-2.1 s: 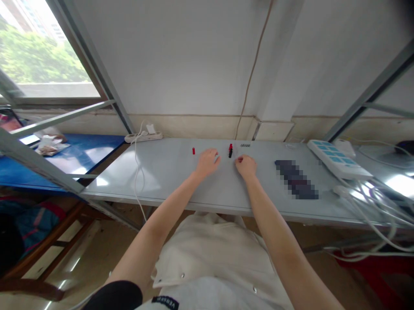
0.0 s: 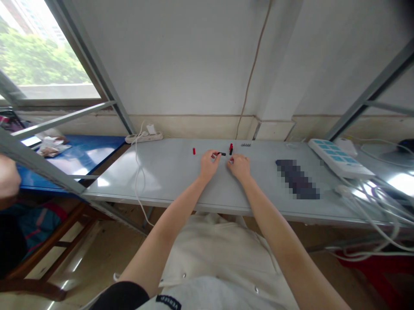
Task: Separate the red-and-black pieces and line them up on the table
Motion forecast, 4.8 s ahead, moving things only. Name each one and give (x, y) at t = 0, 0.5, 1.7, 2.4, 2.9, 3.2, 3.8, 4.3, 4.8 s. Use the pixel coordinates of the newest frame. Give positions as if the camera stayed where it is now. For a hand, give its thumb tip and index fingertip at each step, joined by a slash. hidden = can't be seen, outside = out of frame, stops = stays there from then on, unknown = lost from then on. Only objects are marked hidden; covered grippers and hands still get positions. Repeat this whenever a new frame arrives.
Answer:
small black tube piece: (223, 154) (228, 155) (229, 156) (202, 150) (198, 151) stops
left hand: (220, 155)/(218, 153) (224, 159)/(228, 151) (228, 153)/(229, 150) (201, 147)/(201, 147) (197, 149)/(197, 148) (198, 149)/(197, 148) (198, 150)/(198, 147) (225, 159)/(228, 152) (231, 157)/(233, 149)

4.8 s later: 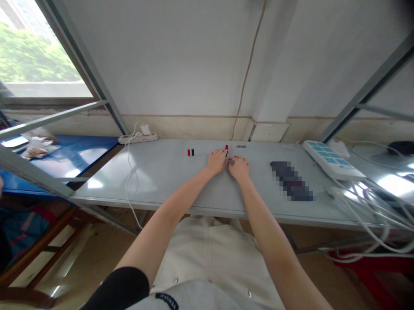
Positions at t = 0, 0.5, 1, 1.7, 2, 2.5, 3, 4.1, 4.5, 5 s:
small black tube piece: (226, 154) (221, 155) (216, 153) (214, 154) (215, 154) (213, 153) (214, 152) (212, 154) (215, 155) (225, 153)
left hand: (226, 159)/(227, 151) (220, 156)/(219, 155) (213, 155)/(211, 154) (211, 156)/(209, 156) (211, 156)/(209, 156) (210, 155)/(208, 154) (210, 154)/(209, 154) (209, 154)/(208, 155) (211, 155)/(210, 155) (223, 151)/(220, 151)
right hand: (231, 162)/(229, 160) (227, 163)/(228, 158) (226, 162)/(228, 157) (222, 160)/(221, 160) (228, 153)/(229, 154) (229, 151)/(229, 154) (229, 151)/(229, 155) (227, 152)/(229, 155) (226, 153)/(227, 156) (231, 150)/(230, 155)

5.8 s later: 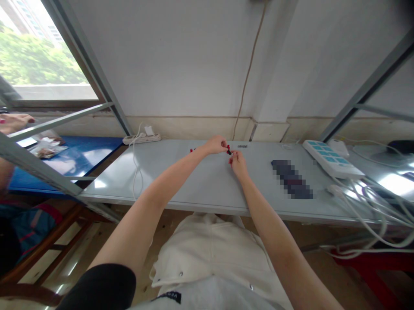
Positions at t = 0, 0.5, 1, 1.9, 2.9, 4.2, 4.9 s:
small black tube piece: (229, 152) (202, 151) (200, 152) (199, 152) (196, 160) stops
small red tube piece: (228, 149) (228, 149) (228, 149) (228, 149) (229, 150) (215, 153) (216, 153)
left hand: (226, 150)/(226, 149) (201, 148)/(202, 148) (198, 149)/(199, 149) (199, 150)/(199, 149) (226, 156)/(229, 145) (214, 156)/(212, 155) (214, 155)/(213, 155)
right hand: (234, 152)/(230, 152) (231, 153)/(229, 154) (230, 153)/(229, 154) (230, 154)/(228, 154) (235, 157)/(233, 156) (226, 158)/(229, 153) (230, 152)/(229, 153)

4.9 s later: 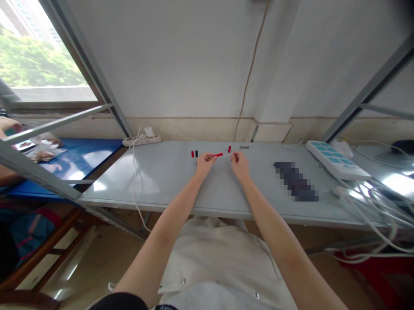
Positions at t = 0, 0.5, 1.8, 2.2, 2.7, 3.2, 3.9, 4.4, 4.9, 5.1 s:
small red tube piece: (219, 155) (218, 154) (227, 156) (216, 151) (205, 153) stops
left hand: (216, 157)/(215, 157) (215, 156)/(215, 155) (223, 157)/(222, 156) (217, 149)/(216, 148) (205, 150)/(205, 150) (204, 152)/(205, 151) (222, 151)/(224, 149) (229, 155)/(231, 146) (230, 151)/(230, 150) (230, 155)/(231, 154)

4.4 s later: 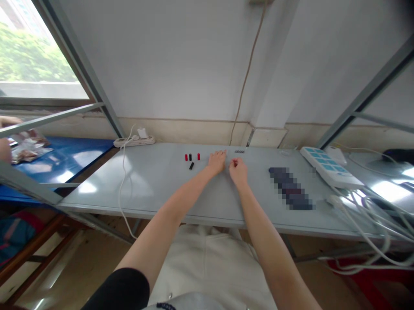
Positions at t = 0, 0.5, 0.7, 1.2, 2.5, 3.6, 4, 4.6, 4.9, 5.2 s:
small red tube piece: (224, 156) (224, 158) (224, 159) (216, 161) (215, 160) (218, 160) (209, 158) (202, 156) stops
left hand: (223, 160)/(226, 151) (224, 155)/(224, 155) (224, 160)/(225, 159) (214, 162)/(213, 162) (212, 160)/(210, 161) (211, 164)/(216, 157) (195, 158)/(198, 156) (194, 159)/(197, 158) (210, 167)/(212, 166) (212, 170)/(216, 169)
right hand: (232, 161)/(230, 161) (233, 163)/(230, 161) (230, 165)/(229, 161) (222, 163)/(224, 158) (228, 155)/(229, 159) (215, 164)/(216, 163) (208, 162)/(209, 162) (202, 162)/(203, 161) (217, 162)/(215, 161) (224, 163)/(221, 165)

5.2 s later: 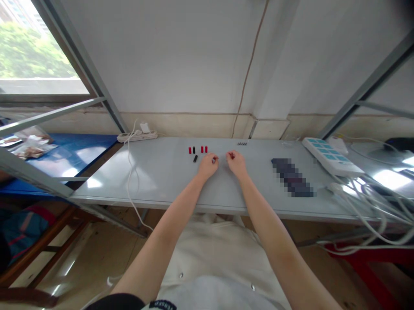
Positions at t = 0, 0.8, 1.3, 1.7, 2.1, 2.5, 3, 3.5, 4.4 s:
small red tube piece: (206, 149) (206, 149) (206, 149) (206, 149) (210, 151) (214, 152) (221, 153) (221, 154) (215, 156)
left hand: (216, 162)/(220, 161) (216, 161)/(219, 160) (216, 161)/(219, 160) (213, 160)/(211, 146) (212, 156)/(206, 141) (211, 150)/(214, 149) (218, 153)/(219, 152) (218, 151)/(219, 155) (215, 150)/(215, 156)
right hand: (227, 155)/(225, 156) (226, 156)/(223, 157) (226, 156)/(223, 157) (225, 155)/(223, 157) (225, 156)/(223, 157) (225, 155)/(223, 158) (226, 150)/(226, 160) (226, 149)/(226, 161) (217, 157)/(218, 159)

